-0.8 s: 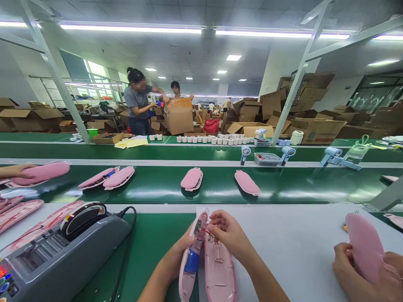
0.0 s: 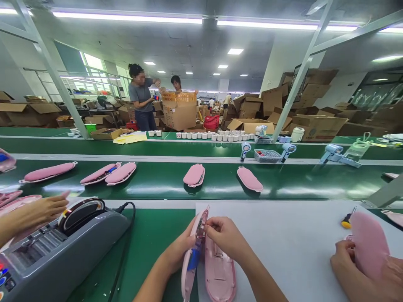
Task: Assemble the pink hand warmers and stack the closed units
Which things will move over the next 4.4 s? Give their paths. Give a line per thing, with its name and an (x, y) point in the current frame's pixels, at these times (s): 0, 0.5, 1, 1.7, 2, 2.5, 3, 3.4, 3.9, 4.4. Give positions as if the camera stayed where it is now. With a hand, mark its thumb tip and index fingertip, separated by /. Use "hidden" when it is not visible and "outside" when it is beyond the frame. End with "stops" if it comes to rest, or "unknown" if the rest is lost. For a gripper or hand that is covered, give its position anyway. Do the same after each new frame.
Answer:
pink hand warmer: (196, 253) (198, 251) (200, 252) (181, 245) (178, 249) (193, 236) (189, 233) (188, 234) (191, 231) (188, 235)
left hand: (194, 238)/(206, 213) (196, 239)/(206, 214) (199, 244)/(208, 213) (174, 214)/(172, 212) (180, 209)/(173, 214) (183, 211)/(183, 199) (184, 214)/(179, 195) (181, 222)/(177, 200) (179, 223)/(177, 200) (180, 225)/(191, 216)
right hand: (206, 231)/(207, 238) (211, 232)/(214, 237) (212, 225)/(211, 230) (193, 236)/(194, 212) (186, 247)/(188, 219) (197, 226)/(199, 207) unknown

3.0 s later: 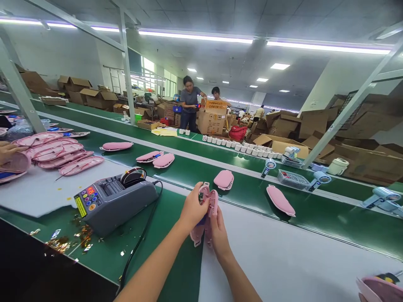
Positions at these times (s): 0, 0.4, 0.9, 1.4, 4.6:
pink hand warmer: (205, 216) (204, 216) (206, 215) (204, 216) (214, 251)
left hand: (204, 199)/(202, 184) (200, 205)/(200, 187) (198, 205)/(199, 188) (199, 207)/(208, 203) (202, 222)/(227, 231)

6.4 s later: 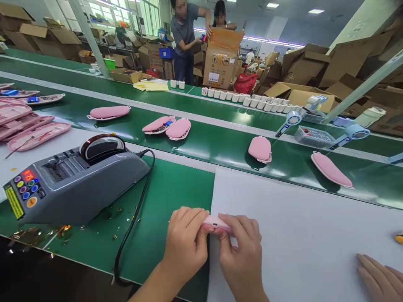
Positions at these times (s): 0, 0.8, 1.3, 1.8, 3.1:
pink hand warmer: (214, 226) (211, 218) (222, 146) (232, 146) (232, 146)
pink hand warmer: (179, 129) (179, 129) (179, 129) (178, 127) (196, 248)
left hand: (203, 224)/(210, 219) (194, 220)/(203, 213) (200, 180)/(197, 163) (196, 180)/(200, 175) (198, 219)/(216, 217)
right hand: (225, 227)/(218, 222) (228, 225)/(220, 217) (227, 145)/(229, 145) (178, 140)/(177, 132) (234, 225)/(231, 209)

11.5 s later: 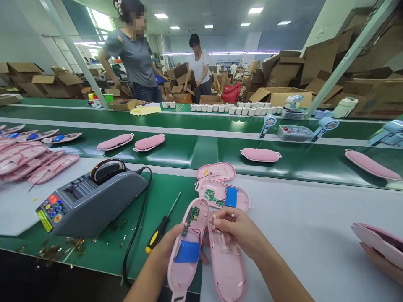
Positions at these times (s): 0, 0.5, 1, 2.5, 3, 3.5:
pink hand warmer: (190, 247) (187, 248) (186, 241) (163, 237) (164, 228) (190, 216)
left hand: (184, 224)/(209, 237) (183, 224)/(209, 233) (183, 210)/(214, 217) (29, 252)/(122, 226) (74, 257)/(117, 217) (149, 188)/(151, 167)
right hand: (211, 221)/(215, 223) (203, 223)/(209, 225) (205, 222)/(207, 226) unknown

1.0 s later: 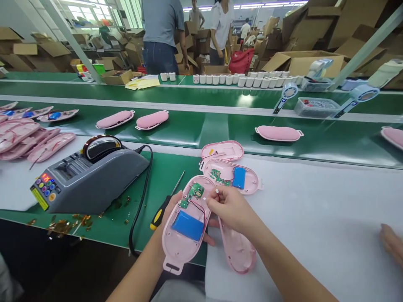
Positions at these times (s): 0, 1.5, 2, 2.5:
pink hand warmer: (189, 222) (161, 223) (163, 213) (193, 197)
left hand: (186, 191)/(219, 198) outside/(115, 209) (54, 246)/(110, 198) (147, 167)/(147, 144)

